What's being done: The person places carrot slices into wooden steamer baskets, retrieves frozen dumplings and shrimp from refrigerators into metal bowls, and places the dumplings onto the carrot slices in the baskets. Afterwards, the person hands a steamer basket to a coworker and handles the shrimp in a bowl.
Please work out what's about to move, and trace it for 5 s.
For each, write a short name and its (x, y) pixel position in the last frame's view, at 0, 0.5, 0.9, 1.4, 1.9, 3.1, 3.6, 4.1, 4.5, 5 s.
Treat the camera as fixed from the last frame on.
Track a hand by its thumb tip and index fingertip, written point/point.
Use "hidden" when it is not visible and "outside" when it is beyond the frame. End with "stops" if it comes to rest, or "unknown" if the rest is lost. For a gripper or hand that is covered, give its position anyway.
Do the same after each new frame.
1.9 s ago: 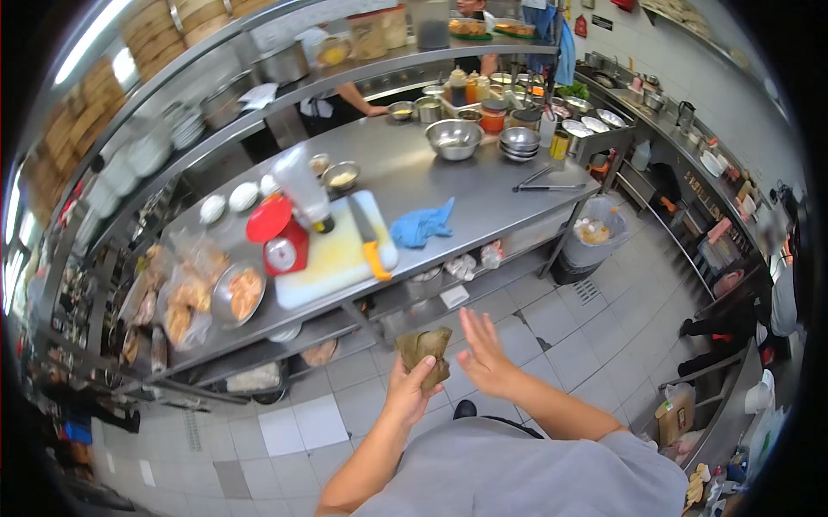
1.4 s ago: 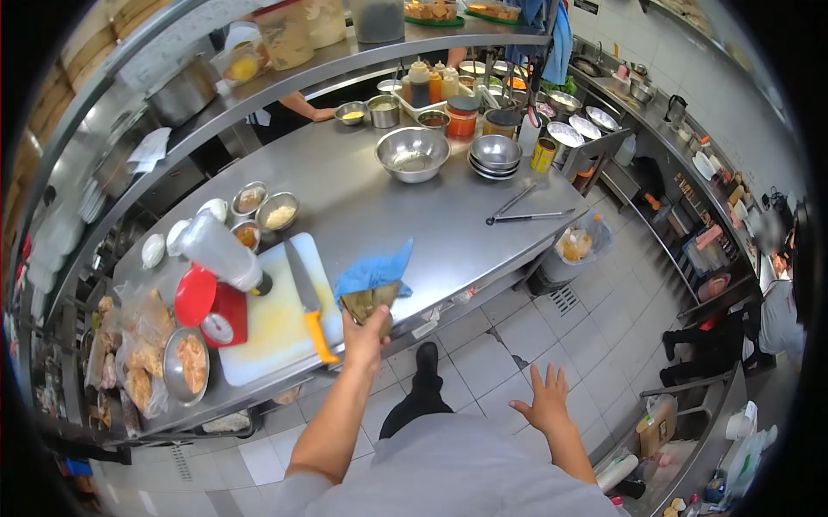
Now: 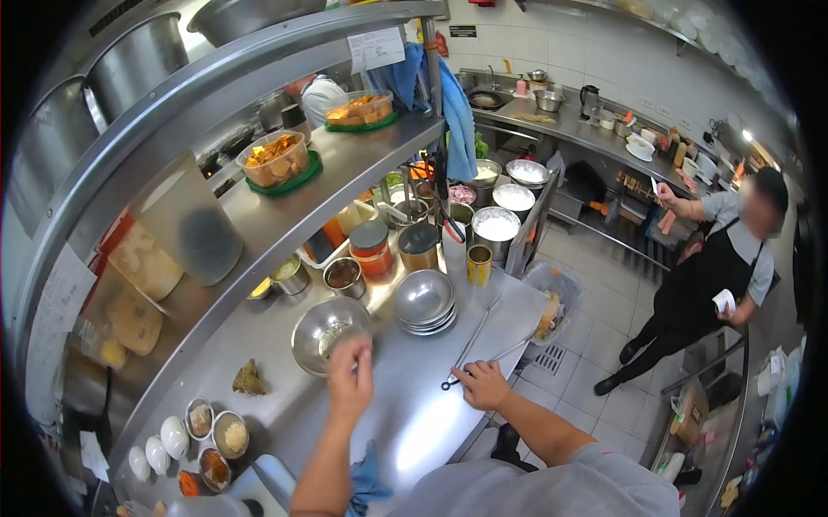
white paper order ticket: (360, 53) (355, 54) (267, 89) (263, 91) (258, 94) (271, 88) (100, 274) (80, 269) stops
blue wiping cloth: (367, 478) (367, 478) (367, 478) (367, 478) (367, 478) (367, 478) (367, 478) (367, 478) (348, 482) (348, 482)
left hand: (367, 348)/(366, 342) (381, 57)/(370, 62) (311, 72)/(297, 81) (285, 81)/(285, 91) (437, 334)/(419, 299) (265, 105)/(267, 109) (102, 316)/(103, 320) (99, 349)/(101, 332) (372, 477)/(339, 481) (369, 479)/(343, 480)

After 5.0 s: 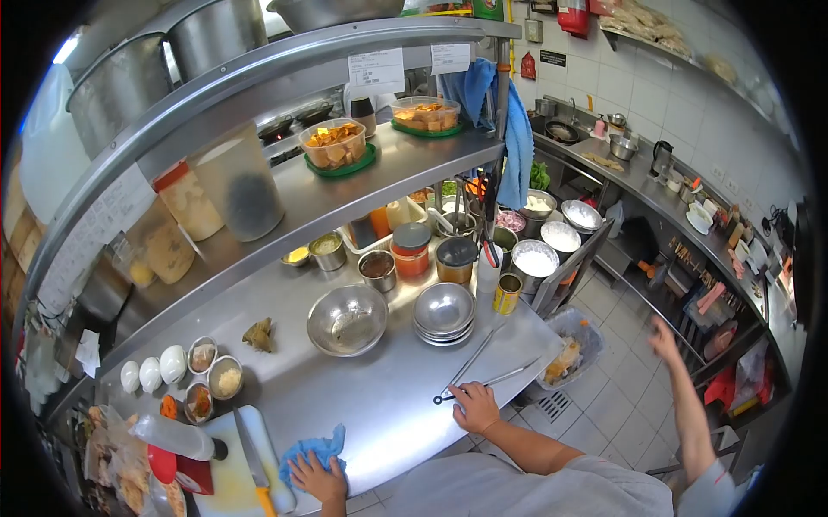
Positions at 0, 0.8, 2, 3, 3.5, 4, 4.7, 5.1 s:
blue wiping cloth: (313, 455) (313, 454) (502, 362) (494, 371) stops
metal tongs: (481, 371) (481, 373) (651, 409) (674, 280) (670, 247) (621, 182) hidden hidden
left hand: (333, 458)/(310, 452) (332, 457)/(309, 450) (504, 360)/(485, 351) (683, 266)/(683, 266) (663, 248)/(652, 238) (645, 260)/(629, 257) (661, 293)/(648, 300) (679, 347)/(673, 361)
right hand: (458, 405)/(453, 386) (462, 402)/(453, 387) (660, 411)/(664, 398) (688, 280)/(690, 278) (689, 242)/(694, 248) (639, 179)/(638, 181) (626, 220)/(618, 206) (656, 284)/(653, 281)

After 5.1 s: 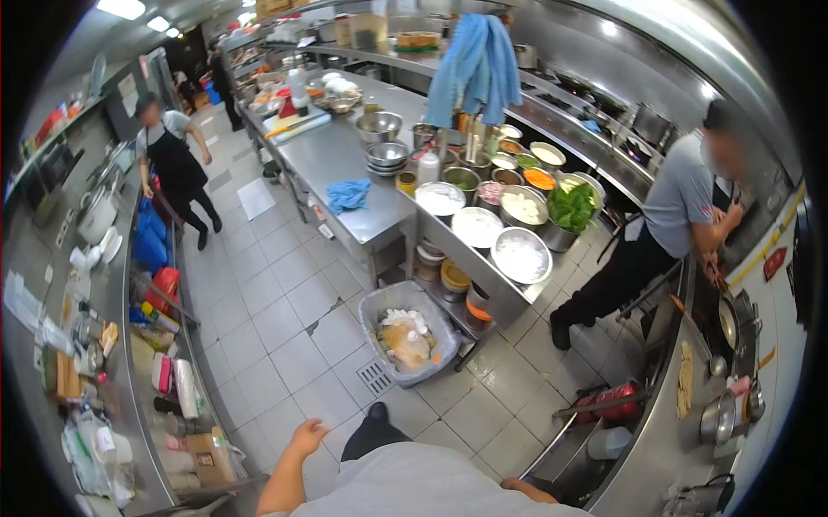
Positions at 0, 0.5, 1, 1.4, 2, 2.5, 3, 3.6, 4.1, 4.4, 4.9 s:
small steel bowl: (387, 153) (387, 153) (387, 153) (387, 153) (383, 150) (400, 152) (344, 125) (319, 162) stops
left hand: (328, 427)/(319, 416) (262, 463)/(262, 468) (235, 364)/(237, 370) (231, 329)/(231, 328) (224, 284)/(226, 286) (204, 228)/(205, 229) (233, 233)/(235, 235) (238, 213)/(240, 214) stops
right hand: (486, 489)/(497, 491) (431, 424)/(444, 423) (334, 339)/(344, 330) (315, 225)/(319, 226) (359, 149)/(364, 148) (385, 132)/(390, 135) (326, 110)/(328, 110) (300, 165)/(301, 158) stops

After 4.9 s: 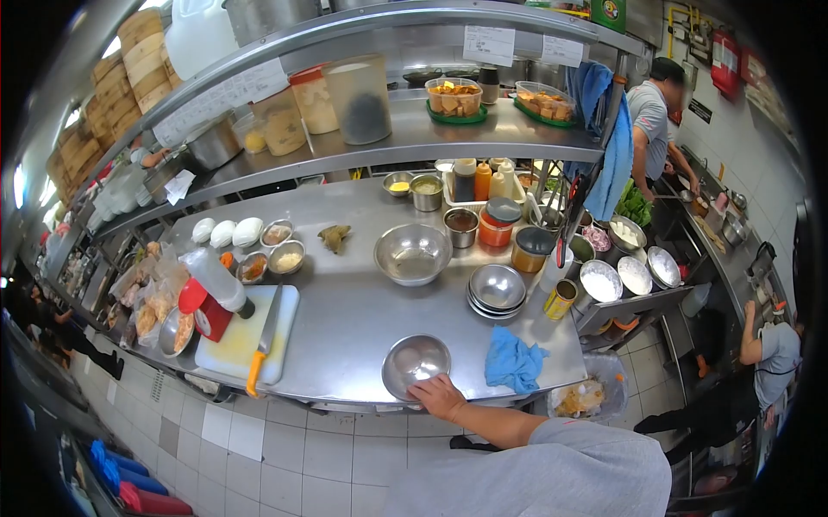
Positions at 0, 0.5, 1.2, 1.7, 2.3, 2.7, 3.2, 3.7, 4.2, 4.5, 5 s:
small steel bowl: (417, 367) (417, 367) (417, 367) (416, 366) (417, 366) (431, 322) (496, 280) stops
left hand: (343, 513)/(339, 510) outside/(337, 515) outside/(336, 514) (340, 516)/(335, 513) (338, 510)/(332, 506) (325, 497)/(320, 493) (313, 510)/(307, 503) (197, 395)/(188, 383) (119, 146)/(101, 132) (171, 42)/(151, 34) (187, 39)/(160, 33)
right hand: (422, 395)/(411, 387) (422, 394)/(412, 386) (422, 394)/(412, 386) (422, 395)/(412, 387) (420, 399)/(411, 387) (437, 362)/(428, 358) (428, 356)/(435, 328) (402, 387)/(406, 370) (355, 366)/(371, 358) (316, 355)/(337, 349) (321, 356)/(340, 349)

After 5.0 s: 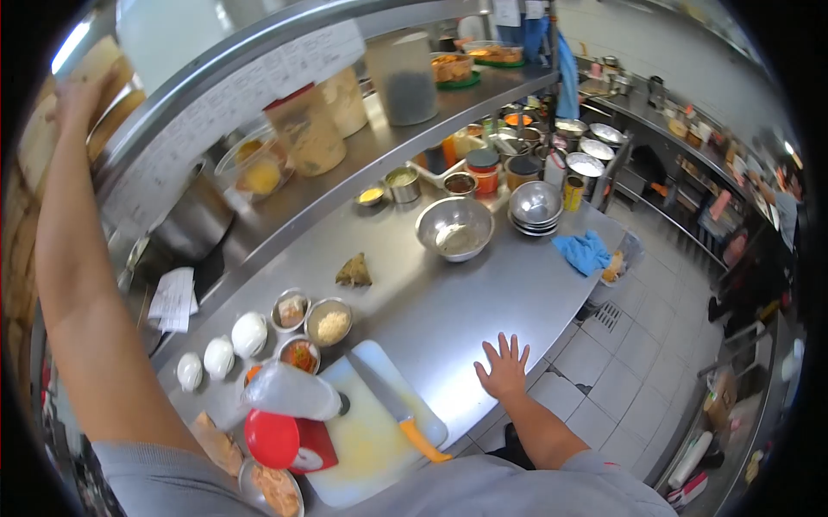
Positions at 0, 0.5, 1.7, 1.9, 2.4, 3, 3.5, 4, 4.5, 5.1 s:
light bamboo steamer basket: (93, 75) (54, 268) (487, 322) (487, 329) stops
perforated metal steamer liner: hidden hidden hidden hidden hidden hidden (400, 394) (450, 379) (446, 384) (445, 385)
perforated metal steamer liner: hidden hidden hidden hidden hidden hidden (400, 394) (509, 321) (487, 325) (489, 336)
left hand: (113, 68)/(67, 77) (109, 408)/(67, 400) (486, 354)/(474, 338) (464, 395)/(451, 367) (126, 300)/(122, 297) (111, 289)/(104, 284) (398, 390)/(376, 381) (460, 385)/(446, 373) (471, 407)/(457, 386) (210, 404)/(209, 402)
right hand: (478, 362)/(487, 341) (481, 361)/(489, 337) (490, 388)/(494, 372) (487, 384)/(494, 377) (479, 362)/(492, 366) (479, 361)/(491, 364) (481, 363)/(479, 364) (500, 324)/(498, 308) (490, 355)/(486, 336) (488, 372)/(480, 353)

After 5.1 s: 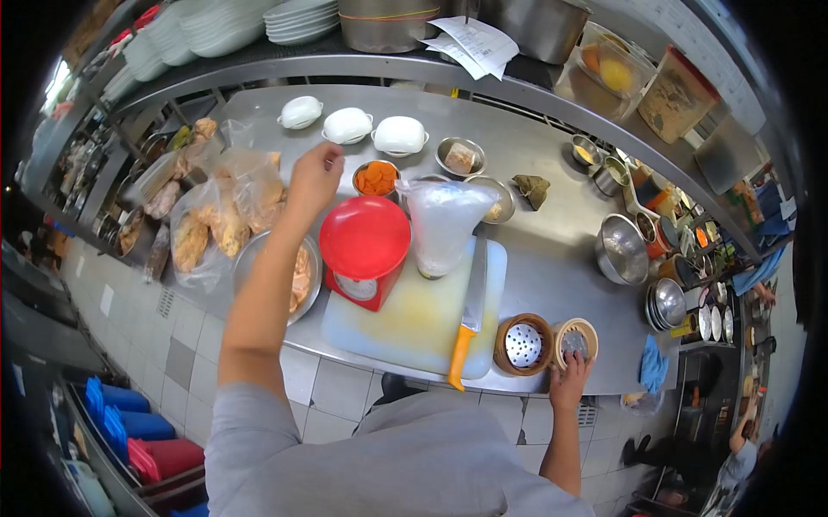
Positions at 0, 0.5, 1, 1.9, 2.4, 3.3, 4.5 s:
handful of carrot slices: (376, 178) (382, 179) (377, 177) (437, 316) (538, 350) (529, 347) (543, 342)
left hand: (343, 156)/(341, 153) (372, 178)/(379, 162) (369, 176)/(371, 165) (449, 311)/(442, 298) (547, 351)/(543, 348) (523, 349)/(515, 347) (555, 346)/(557, 338)
right hand: (556, 368)/(569, 351) (552, 365)/(569, 347) (551, 364)/(570, 344) (564, 359)/(590, 343) (554, 351)/(548, 348) (549, 348)/(547, 343) (556, 346)/(558, 340)

